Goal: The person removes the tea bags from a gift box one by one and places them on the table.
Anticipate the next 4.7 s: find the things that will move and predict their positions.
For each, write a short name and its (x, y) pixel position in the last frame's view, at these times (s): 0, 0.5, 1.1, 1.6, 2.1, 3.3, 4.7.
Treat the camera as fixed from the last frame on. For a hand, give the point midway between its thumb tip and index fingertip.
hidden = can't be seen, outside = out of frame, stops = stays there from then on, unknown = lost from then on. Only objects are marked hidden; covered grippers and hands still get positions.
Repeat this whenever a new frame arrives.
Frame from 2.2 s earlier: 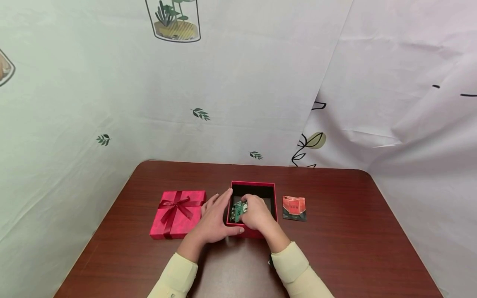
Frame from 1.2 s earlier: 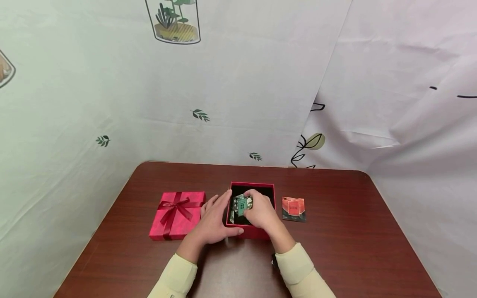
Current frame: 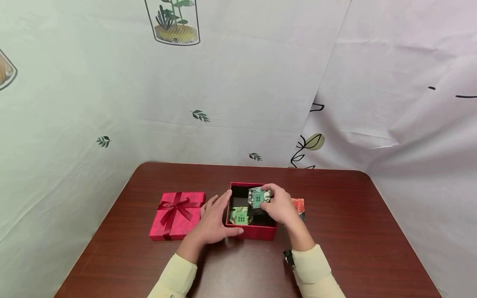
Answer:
teal and black tea bag: (259, 201) (263, 200) (270, 198) (276, 198) (281, 198) (291, 198) (312, 202)
right hand: (259, 198) (263, 197) (271, 196) (277, 195) (282, 196) (294, 196) (316, 200)

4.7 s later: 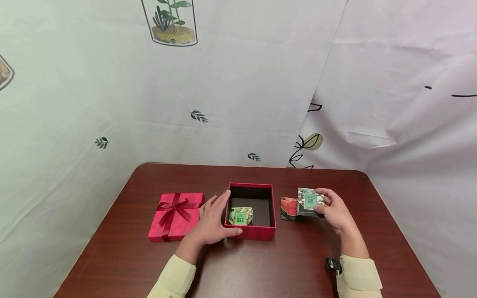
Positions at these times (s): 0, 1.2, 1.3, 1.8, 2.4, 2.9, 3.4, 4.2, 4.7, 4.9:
teal and black tea bag: (311, 202) (322, 208) (322, 209) (322, 209) (320, 211) (321, 212) stops
right hand: (314, 200) (326, 207) (326, 207) (327, 208) (326, 210) (331, 210) (334, 211) (333, 202) (322, 197) (319, 196)

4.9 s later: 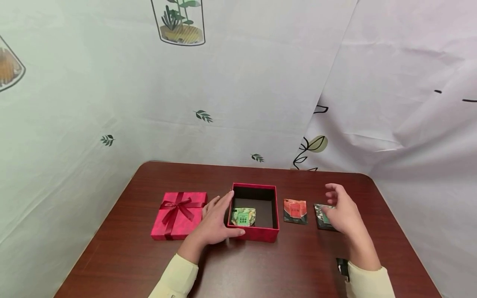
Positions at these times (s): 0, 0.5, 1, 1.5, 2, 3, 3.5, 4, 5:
right hand: (323, 198) (317, 197) (307, 195) (293, 194) (279, 197) (255, 206) (249, 210) (244, 214) (241, 215)

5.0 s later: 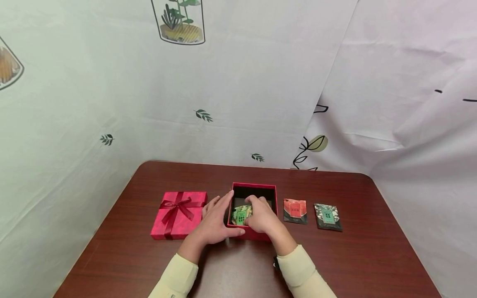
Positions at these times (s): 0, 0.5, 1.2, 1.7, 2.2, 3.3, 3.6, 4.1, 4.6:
light green and black tea bag: (242, 215) (240, 216) (241, 212) (246, 208) (254, 205) (271, 204) (276, 203) (283, 202) (289, 202)
right hand: (240, 215) (238, 216) (241, 212) (246, 207) (254, 203) (275, 201) (281, 200) (288, 200) (295, 201)

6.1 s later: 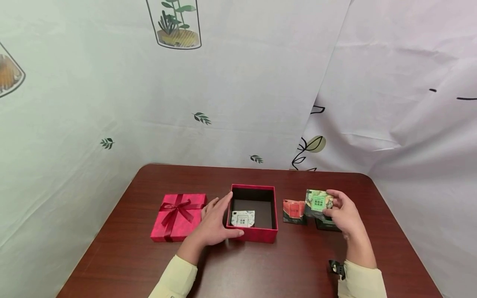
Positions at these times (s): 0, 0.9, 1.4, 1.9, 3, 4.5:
light green and black tea bag: (318, 204) (331, 209) (339, 213) (347, 216) (357, 223) (355, 224)
right hand: (325, 203) (339, 208) (349, 212) (358, 215) (370, 219) (370, 223)

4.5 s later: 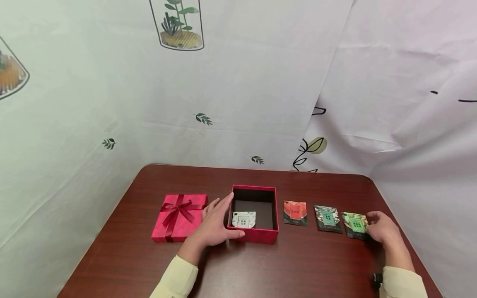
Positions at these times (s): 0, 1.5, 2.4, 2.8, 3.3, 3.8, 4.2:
right hand: (371, 225) (346, 210) (309, 197) (294, 196) (274, 198) (256, 203) (245, 209)

